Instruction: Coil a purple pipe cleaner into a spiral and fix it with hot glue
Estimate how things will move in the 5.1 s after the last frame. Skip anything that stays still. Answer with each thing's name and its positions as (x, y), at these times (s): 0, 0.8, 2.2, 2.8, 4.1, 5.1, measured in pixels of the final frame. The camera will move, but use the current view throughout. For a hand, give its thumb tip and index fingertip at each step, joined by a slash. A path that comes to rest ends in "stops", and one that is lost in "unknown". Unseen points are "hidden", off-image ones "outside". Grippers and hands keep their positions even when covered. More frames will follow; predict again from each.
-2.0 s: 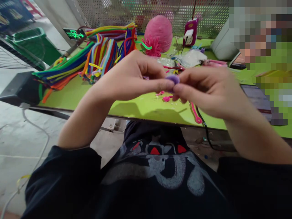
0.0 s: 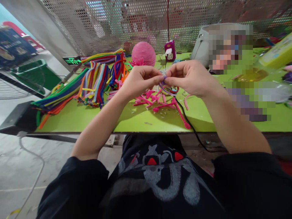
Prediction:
purple pipe cleaner spiral: (163, 79) (162, 79) (166, 65) (168, 62) (166, 68) (165, 71)
left hand: (167, 79)/(161, 82) (167, 80)/(160, 81) (162, 65)/(162, 73) (166, 61)/(169, 67) (165, 67)/(165, 70) (162, 69)/(163, 75)
right hand: (159, 85)/(166, 81) (157, 79)/(164, 77) (162, 67)/(172, 71) (168, 58)/(171, 62) (167, 68)/(168, 70) (158, 73)/(163, 76)

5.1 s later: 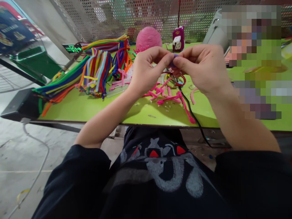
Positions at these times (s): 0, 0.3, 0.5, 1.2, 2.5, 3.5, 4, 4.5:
purple pipe cleaner spiral: (175, 59) (175, 58) (175, 57) (176, 55) (176, 54) (172, 54) (176, 57) (160, 52)
left hand: (170, 56)/(171, 63) (178, 55)/(173, 64) (182, 49)/(172, 64) (174, 50)/(173, 63) (175, 59)/(170, 71) (169, 55)/(164, 66) (179, 52)/(171, 68) (166, 49)/(158, 61)
right hand: (166, 60)/(172, 64) (168, 56)/(175, 58) (174, 47)/(175, 55) (175, 55)/(176, 58) (174, 57)/(179, 59) (175, 58)/(169, 52) (178, 54)/(176, 54) (216, 59)/(221, 40)

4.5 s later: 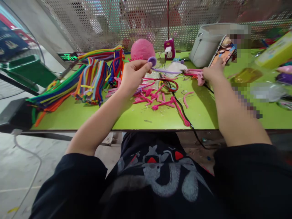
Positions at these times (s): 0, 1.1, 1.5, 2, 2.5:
purple pipe cleaner spiral: (152, 62) (153, 68) (159, 76) (159, 77) (161, 72)
left hand: (157, 60)/(151, 69) (158, 69)/(152, 70) (164, 79)/(158, 79) (158, 75)/(155, 78) (159, 75)/(157, 78)
right hand: (204, 66)/(206, 50) (173, 65)/(173, 67) (157, 73)/(163, 78) (156, 78)/(161, 78) (159, 68)/(163, 73)

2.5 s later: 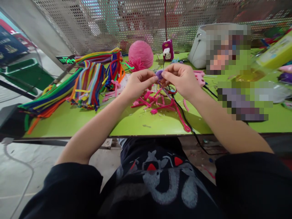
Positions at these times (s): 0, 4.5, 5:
purple pipe cleaner spiral: (159, 75) (156, 71) (156, 47)
pink hot glue gun: (199, 77) (233, 65) (228, 74)
clear plastic bag of white beads: hidden (187, 72) (184, 66)
blue pipe cleaner: hidden (201, 69) (193, 73)
left hand: (157, 78)/(156, 81) (177, 79)/(175, 80) (173, 59)/(174, 62)
right hand: (157, 71)/(162, 75) (228, 72)/(224, 70) unknown

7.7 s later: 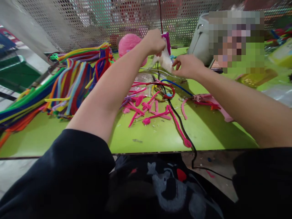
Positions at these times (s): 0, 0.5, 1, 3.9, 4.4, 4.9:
purple pipe cleaner spiral: (130, 48) (128, 42) (129, 39) (197, 37) (206, 35) (215, 34)
clear plastic bag of white beads: (165, 61) (166, 58) (176, 51) (196, 60) (196, 61) (199, 63)
left hand: (160, 48)/(162, 53) (159, 46)/(161, 51) (166, 41)/(167, 42) (198, 49)/(198, 50) (204, 50)/(200, 50) (214, 47)/(216, 49)
right hand: (174, 72)/(172, 67) (176, 63)/(175, 63) (193, 44)/(193, 41) (210, 54)/(209, 55) (212, 58)/(210, 60) (212, 60)/(209, 63)

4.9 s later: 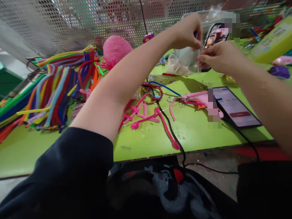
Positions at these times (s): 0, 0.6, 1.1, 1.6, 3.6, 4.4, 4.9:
purple pipe cleaner spiral: (196, 35) (196, 34) (191, 32) (180, 27) hidden hidden (137, 81)
clear plastic bag of white beads: (184, 63) (183, 62) (181, 60) (178, 59) (179, 63) (183, 60) (180, 63)
blue pipe cleaner: (165, 87) (165, 87) (165, 87) (165, 87) (165, 87) (165, 87) (174, 94)
left hand: (196, 48)/(198, 49) (195, 46)/(200, 46) (189, 45)/(194, 45) (179, 40)/(186, 41) (172, 56)/(172, 51) (176, 46)/(172, 45) (169, 93)/(172, 92)
right hand: (197, 59)/(194, 62) (201, 54)/(198, 53) (196, 51)/(194, 52) (197, 57)/(195, 56) (188, 67)/(191, 72) (190, 72)/(194, 73) (197, 105)/(213, 108)

